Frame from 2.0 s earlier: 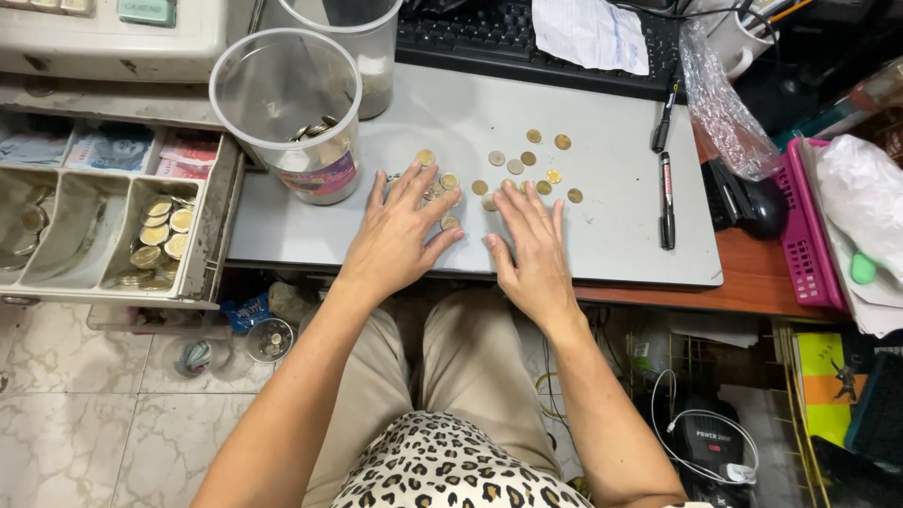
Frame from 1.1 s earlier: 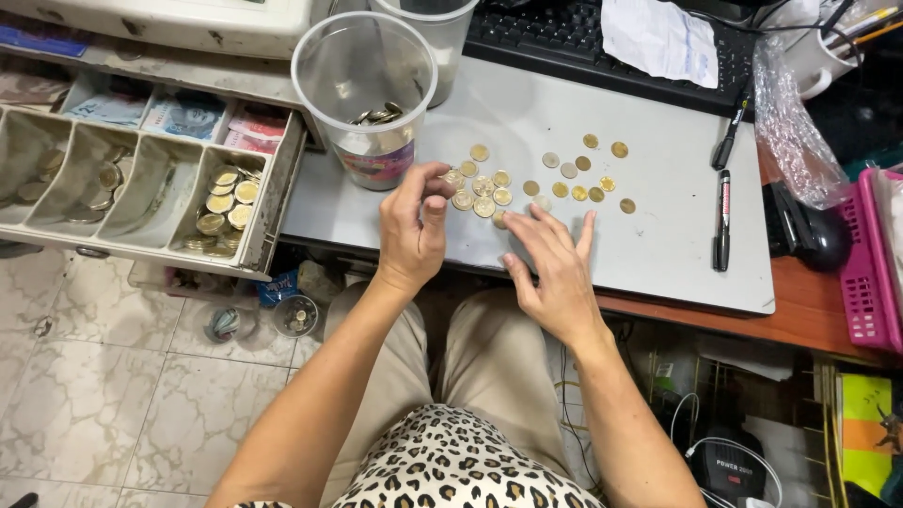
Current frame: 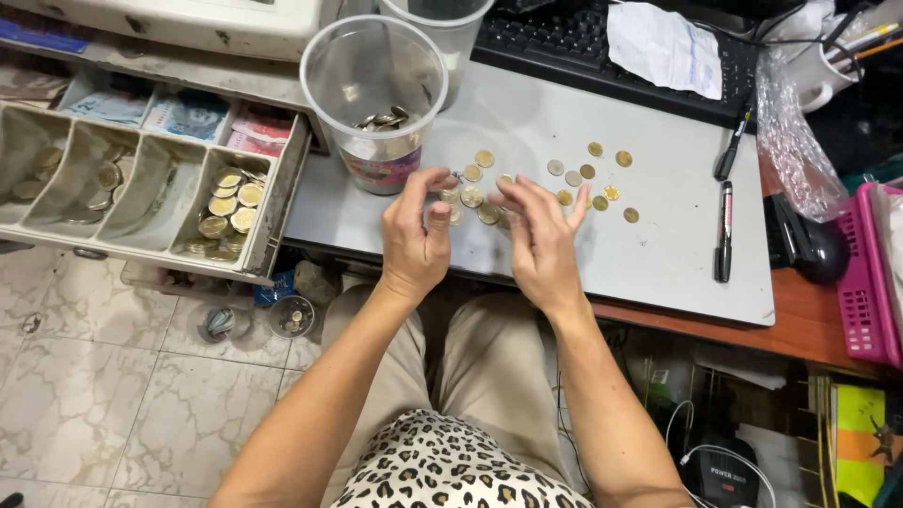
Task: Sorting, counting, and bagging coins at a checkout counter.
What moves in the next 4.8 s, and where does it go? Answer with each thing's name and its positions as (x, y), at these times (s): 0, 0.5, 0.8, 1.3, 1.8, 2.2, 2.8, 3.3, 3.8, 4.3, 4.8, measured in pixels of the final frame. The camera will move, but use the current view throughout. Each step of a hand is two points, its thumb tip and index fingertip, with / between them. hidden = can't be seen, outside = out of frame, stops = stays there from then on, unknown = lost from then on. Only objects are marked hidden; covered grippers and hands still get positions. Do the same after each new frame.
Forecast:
left hand: (441, 213)/(450, 177) (442, 204)/(451, 177) (449, 192)/(451, 175) (457, 192)/(456, 176) (456, 194)/(456, 179) (459, 194)/(457, 178) (469, 197)/(464, 176) (473, 200)/(468, 176) (458, 221)/(465, 210) (528, 292)/(544, 300) (534, 298)/(551, 305)
right hand: (513, 217)/(497, 184) (504, 195)/(487, 154) (540, 193)/(522, 145) (538, 215)/(507, 172) (553, 241)/(528, 217) (544, 242)/(514, 224) (541, 245)/(503, 222) (536, 243)/(498, 213) (603, 250)/(601, 202) (579, 280)/(583, 234) (548, 307)/(557, 266)

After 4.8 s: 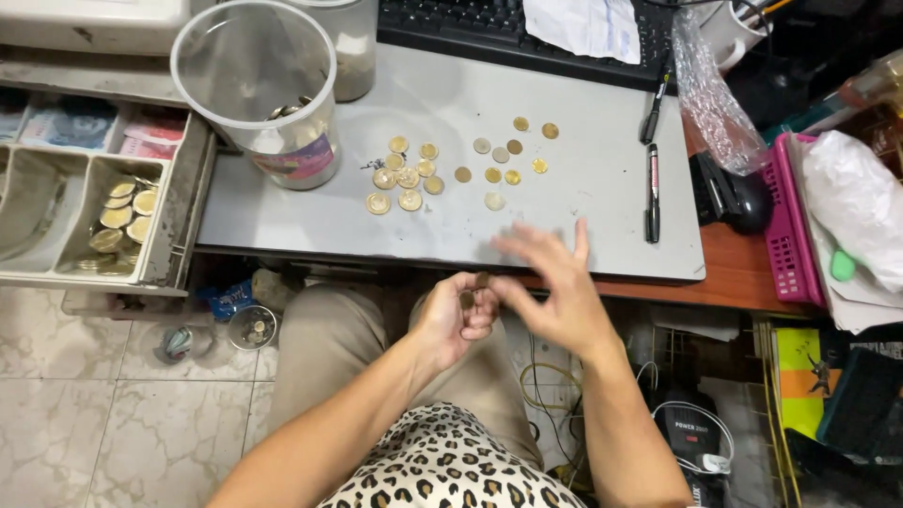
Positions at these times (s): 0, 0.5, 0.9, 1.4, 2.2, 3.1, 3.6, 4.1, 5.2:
bunch of small bronze coins: (508, 152) (465, 304) (462, 310) (443, 310) (455, 309) (464, 302) (477, 304) (491, 309) (307, 389)
small silver coin: (481, 145) (481, 145) (481, 145) (481, 145) (481, 145) hidden hidden hidden (324, 357)
left hand: (481, 281)/(499, 286) (478, 278)/(486, 293) (476, 276)/(484, 294) (443, 279)/(466, 292) (465, 278)/(490, 290) (473, 274)/(504, 278) (479, 275)/(509, 280) (482, 278)/(503, 289) (305, 313)/(366, 288)
right hand: (485, 288)/(491, 246) (500, 273)/(505, 226) (491, 190)/(509, 145) (433, 286)/(446, 248) (543, 260)/(544, 213) (537, 221)/(525, 184) (529, 253)/(529, 206) (503, 327)/(487, 286) (350, 357)/(322, 346)

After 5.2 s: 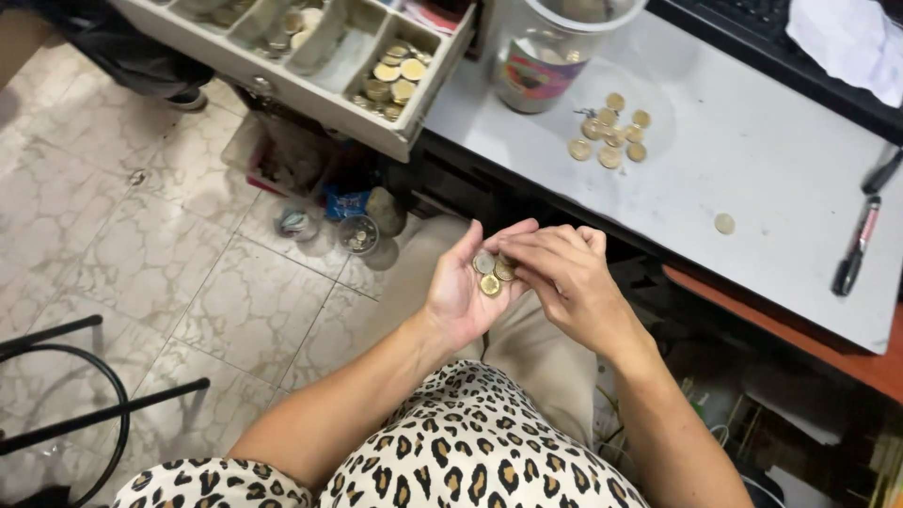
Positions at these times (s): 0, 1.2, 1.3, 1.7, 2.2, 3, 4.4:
bunch of small bronze coins: (492, 274) (416, 276) (411, 275) (331, 244) hidden hidden outside
small silver coin: (484, 262) (454, 212) (486, 191) (493, 182) (435, 94) hidden hidden
left hand: (472, 220)/(530, 221) (385, 222)/(454, 218) (377, 221)/(450, 219) (313, 194)/(353, 223) outside outside (395, 72)/(377, 63)
right hand: (515, 269)/(498, 249) (461, 219)/(470, 170) (492, 196)/(507, 152) (499, 186)/(517, 148) (434, 100)/(448, 57) outside (724, 188)/(713, 168)

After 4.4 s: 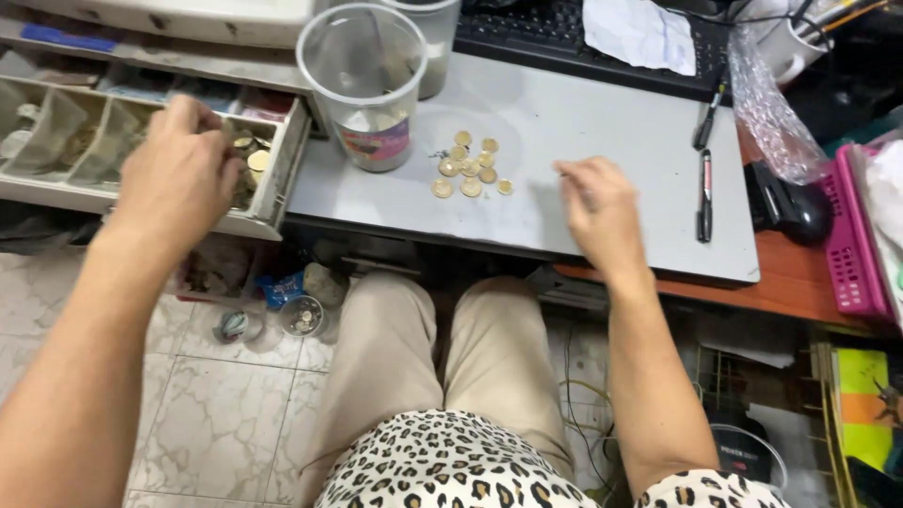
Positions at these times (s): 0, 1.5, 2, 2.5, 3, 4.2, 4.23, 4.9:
bunch of large gold and silver coins: (468, 167) (468, 167) (468, 167) (468, 167) (451, 151) (411, 285) (410, 288) (473, 232)
left hand: (242, 168)/(225, 164) (472, 255)/(492, 265) (460, 256)/(484, 267) (442, 254)/(459, 262) (416, 252)/(436, 258) (413, 252)/(438, 260) (413, 253)/(438, 262) (492, 179)/(509, 213)
right hand: (567, 180)/(554, 166) (481, 290)/(468, 248) (464, 313)/(459, 261) (438, 293)/(427, 235) (413, 239)/(425, 184) (442, 206)/(460, 165) (435, 224)/(450, 180) (672, 167)/(670, 150)

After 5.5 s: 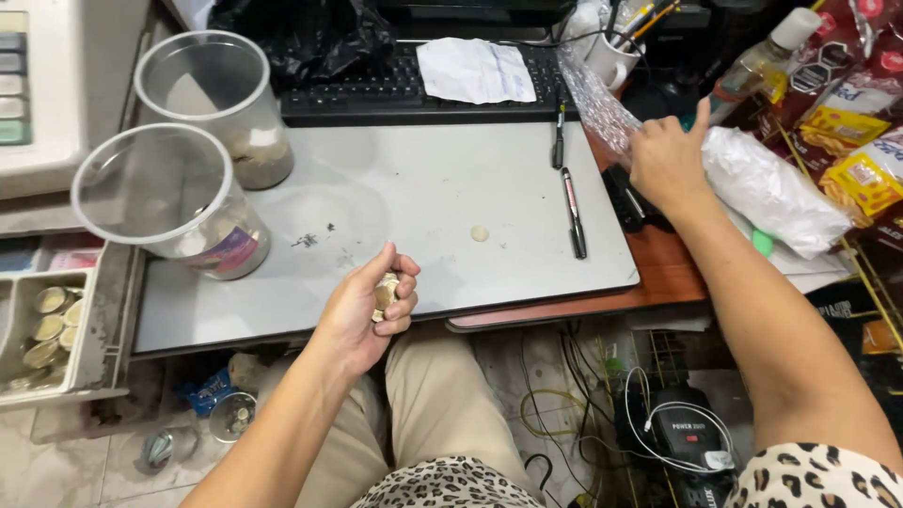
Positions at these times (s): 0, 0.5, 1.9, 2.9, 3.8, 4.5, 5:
clear plastic bag: (595, 102) (600, 82) (392, 211) (389, 193) (388, 233) (302, 39) (354, 138)
bunch of large gold and silver coins: (385, 296) (367, 301) (321, 259) hidden hidden hidden (353, 174)
left hand: (388, 240)/(413, 267) (369, 244)/(393, 268) (350, 225)/(350, 232) (361, 232)/(337, 227) (329, 89)/(362, 107) outside (375, 50)/(368, 33)
right hand: (634, 147)/(637, 147) (639, 143)/(613, 127) (444, 167)/(418, 143) (418, 154)/(406, 140) (390, 152)/(342, 111) outside (379, 61)/(343, 32)

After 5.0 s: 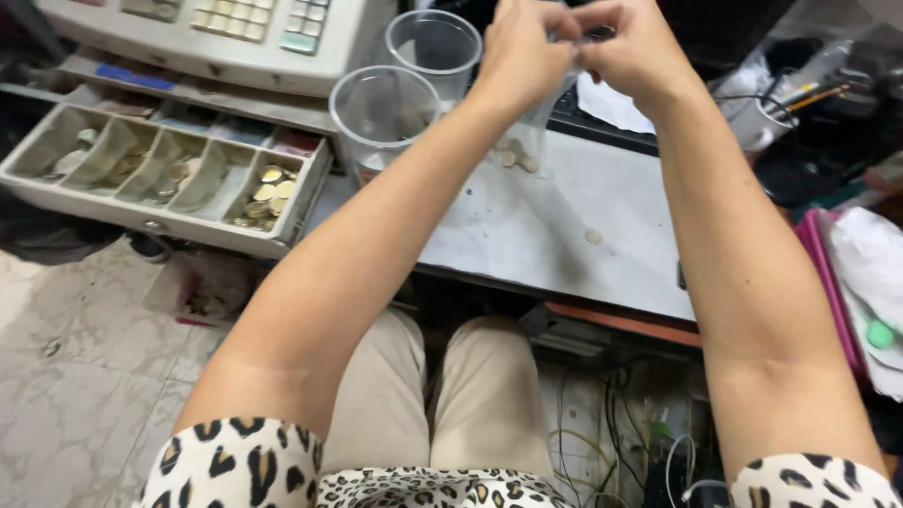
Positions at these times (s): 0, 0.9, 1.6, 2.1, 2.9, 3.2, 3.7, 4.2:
clear plastic bag: (528, 124) (588, 123) (508, 131) (498, 159) (499, 175) (495, 182) (514, 171) (548, 157)
black marker: hidden (686, 251) (599, 137) (579, 144) (583, 122) (519, 139) (543, 160) (590, 182)
black marker cap: hidden (683, 277) (553, 172) (550, 223) stops
bunch of large gold and silver coins: (512, 155) (527, 195) (528, 223) (528, 223) (528, 223) (528, 223) (522, 223) (520, 201)
left hand: (579, 57)/(577, 42) (562, 126)/(546, 130) (566, 184)/(549, 186) (521, 200)/(516, 182) (476, 173)/(482, 142) (483, 182)/(453, 138) (503, 150)/(507, 148) (572, 97)/(578, 93)
right hand: (576, 66)/(556, 37) (659, 247)/(691, 260) (578, 140)/(584, 158) (573, 139)/(569, 138) (559, 119)/(555, 107) (499, 155)/(497, 134) (527, 175)/(522, 151) (552, 194)/(560, 181)

